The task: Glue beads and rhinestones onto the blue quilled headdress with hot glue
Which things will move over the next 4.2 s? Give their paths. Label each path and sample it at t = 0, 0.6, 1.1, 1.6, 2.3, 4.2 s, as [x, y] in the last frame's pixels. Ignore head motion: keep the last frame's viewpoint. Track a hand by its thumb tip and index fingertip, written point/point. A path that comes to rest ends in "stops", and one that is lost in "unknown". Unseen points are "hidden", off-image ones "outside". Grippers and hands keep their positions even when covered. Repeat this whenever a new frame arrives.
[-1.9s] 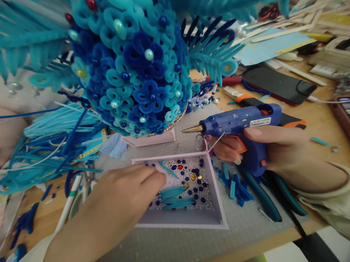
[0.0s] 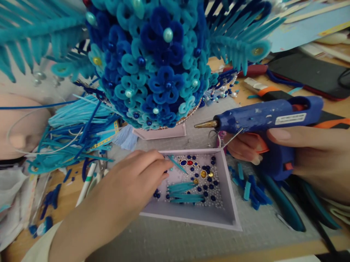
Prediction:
blue hot glue gun: [269, 122] [269, 123] [268, 123] [269, 122] [302, 115] [348, 125]
dark blue bead: hidden hidden [135, 164] [135, 167] [135, 174] hidden
left hand: [165, 171]/[170, 169] [156, 166]/[167, 169] [134, 160]/[139, 155] [147, 162]/[159, 168] [128, 176]/[144, 155] outside
right hand: [272, 132]/[266, 148] [275, 132]/[271, 149] [276, 135]/[267, 148] [276, 133]/[267, 150] [282, 130]/[295, 134] unknown

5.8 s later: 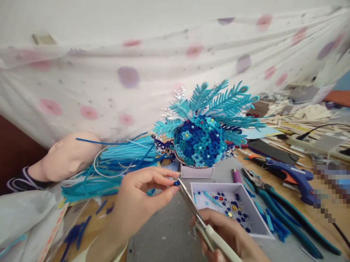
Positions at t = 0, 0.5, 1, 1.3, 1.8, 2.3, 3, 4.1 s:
white-handled scissors: hidden hidden [225, 228] [249, 225] [244, 209] [269, 214] [264, 208] [254, 202]
dark blue bead: [177, 183] [182, 181] [200, 186] [211, 186] [207, 186] hidden hidden hidden
left hand: [173, 185]/[174, 189] [176, 182]/[181, 188] [197, 180]/[191, 168] [202, 171]/[212, 173] [204, 175]/[214, 173] [221, 201]/[225, 189] [232, 201]/[233, 195] [231, 202]/[234, 197]

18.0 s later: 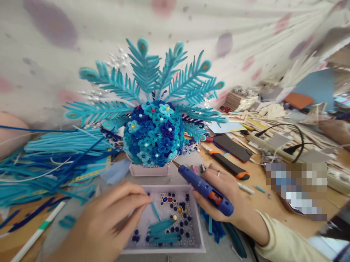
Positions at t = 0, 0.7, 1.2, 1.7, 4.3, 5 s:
blue hot glue gun: [203, 189] [202, 178] [231, 177] [249, 184] [219, 195] [226, 205]
small light blue pearl bead: [149, 194] [153, 199] [165, 182] [175, 161] hidden hidden
left hand: [143, 203]/[151, 203] [138, 203]/[144, 202] [156, 189]/[161, 188] [166, 163]/[174, 159] [136, 197]/[142, 199] unknown
right hand: [195, 189]/[205, 193] [193, 182]/[203, 186] [216, 177]/[219, 181] [234, 179]/[235, 182] [206, 202]/[205, 196] [204, 207]/[207, 198]

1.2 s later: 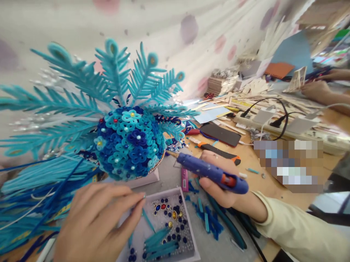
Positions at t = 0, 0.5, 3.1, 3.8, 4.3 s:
blue hot glue gun: [211, 172] [229, 177] [204, 194] [211, 204] [206, 205]
small light blue pearl bead: [144, 195] [157, 166] hidden hidden hidden
left hand: [134, 207]/[141, 204] [147, 172]/[155, 165] [113, 221]/[125, 219] unknown
right hand: [195, 177]/[200, 179] [210, 177]/[215, 177] [191, 206]/[192, 197] [190, 211]/[193, 200] [187, 214]/[190, 199]

